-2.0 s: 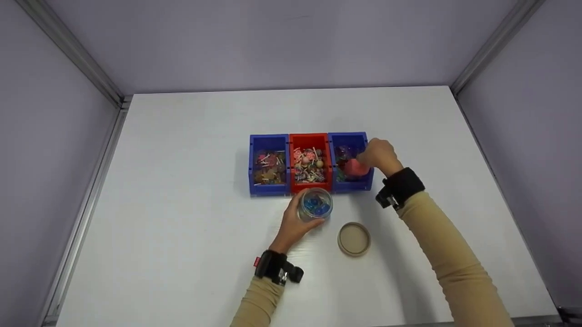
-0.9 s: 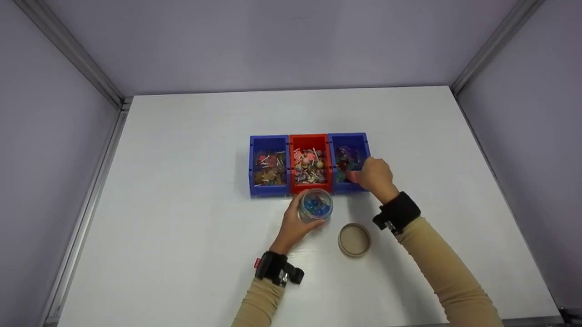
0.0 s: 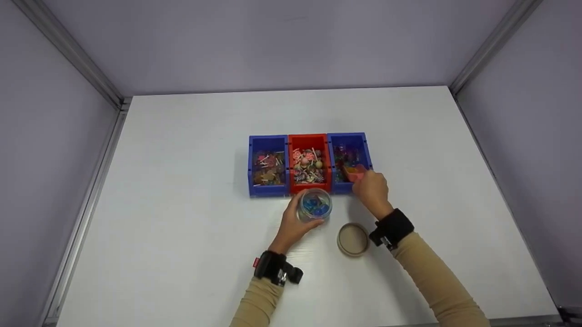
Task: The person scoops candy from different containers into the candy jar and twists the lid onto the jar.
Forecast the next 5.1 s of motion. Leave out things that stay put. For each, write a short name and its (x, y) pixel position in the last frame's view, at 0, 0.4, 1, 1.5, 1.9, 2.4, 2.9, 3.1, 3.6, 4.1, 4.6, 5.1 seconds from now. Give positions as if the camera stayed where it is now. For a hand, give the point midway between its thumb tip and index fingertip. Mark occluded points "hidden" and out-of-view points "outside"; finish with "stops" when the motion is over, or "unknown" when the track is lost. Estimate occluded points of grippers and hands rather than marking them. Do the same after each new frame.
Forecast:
pink plastic scoop: (356, 174) (356, 171) (356, 172) (355, 172) (356, 171) (357, 170) (359, 170) (361, 172) (358, 178) (352, 192) (345, 204) (345, 203)
scoopful of green, purple and orange candies: hidden hidden hidden (350, 165) (350, 164) (352, 164) (356, 167) (360, 173) (358, 180) (351, 194) (346, 206) (345, 206)
right hand: (361, 181) (359, 183) (357, 188) (359, 186) (360, 185) (362, 186) (367, 187) (370, 189) (370, 192) (368, 202) (365, 209) (364, 208)

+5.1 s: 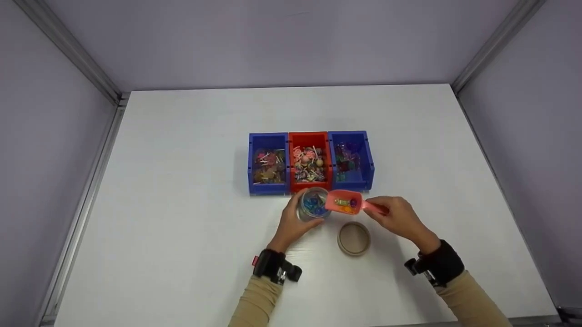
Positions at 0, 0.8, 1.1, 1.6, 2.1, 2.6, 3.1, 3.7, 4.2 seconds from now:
pink plastic scoop: (346, 202) (344, 201) (344, 200) (344, 201) (347, 200) (357, 187) (362, 180) (361, 178) hidden
scoopful of green, purple and orange candies: (346, 204) (338, 201) (313, 203) (313, 203) hidden hidden hidden hidden hidden
left hand: (316, 202) (316, 202) (316, 202) (316, 201) (309, 203) (278, 193) (248, 183) (250, 170) unknown
right hand: (364, 207) (362, 204) (362, 202) (363, 204) (366, 203) (374, 193) (379, 185) (374, 179) unknown

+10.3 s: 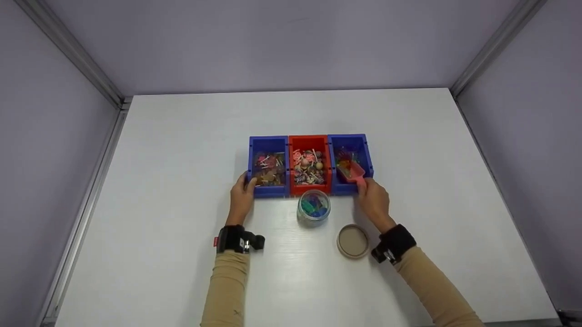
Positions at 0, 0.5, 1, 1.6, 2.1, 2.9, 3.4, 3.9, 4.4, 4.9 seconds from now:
pink plastic scoop: (353, 171) (355, 169) (356, 169) (357, 176) (351, 186) (343, 204) (342, 208) stops
scoopful of red, yellow and green candies: (345, 166) (346, 164) (348, 164) (348, 170) (341, 181) (332, 202) (330, 207) stops
right hand: (360, 182) (364, 182) (366, 182) (369, 187) (366, 197) (361, 212) (361, 214) (361, 213) (359, 211) (357, 210)

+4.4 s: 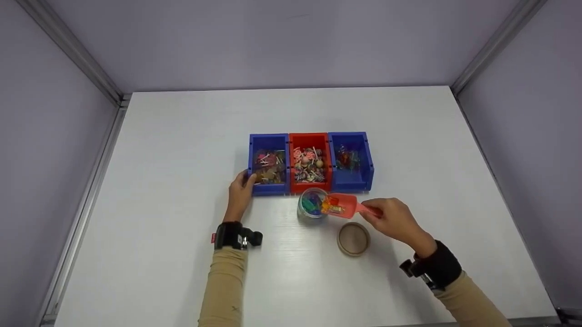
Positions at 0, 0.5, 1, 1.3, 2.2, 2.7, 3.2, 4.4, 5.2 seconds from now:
pink plastic scoop: (343, 205) (340, 205) (340, 206) (339, 206) (350, 194) (357, 181) (354, 177) (346, 176) (347, 174)
scoopful of red, yellow and green candies: (333, 205) (328, 205) (317, 204) (317, 204) hidden hidden hidden hidden hidden
right hand: (360, 209) (357, 208) (359, 208) (358, 209) (368, 199) (369, 186) (366, 181) (355, 172) (357, 176)

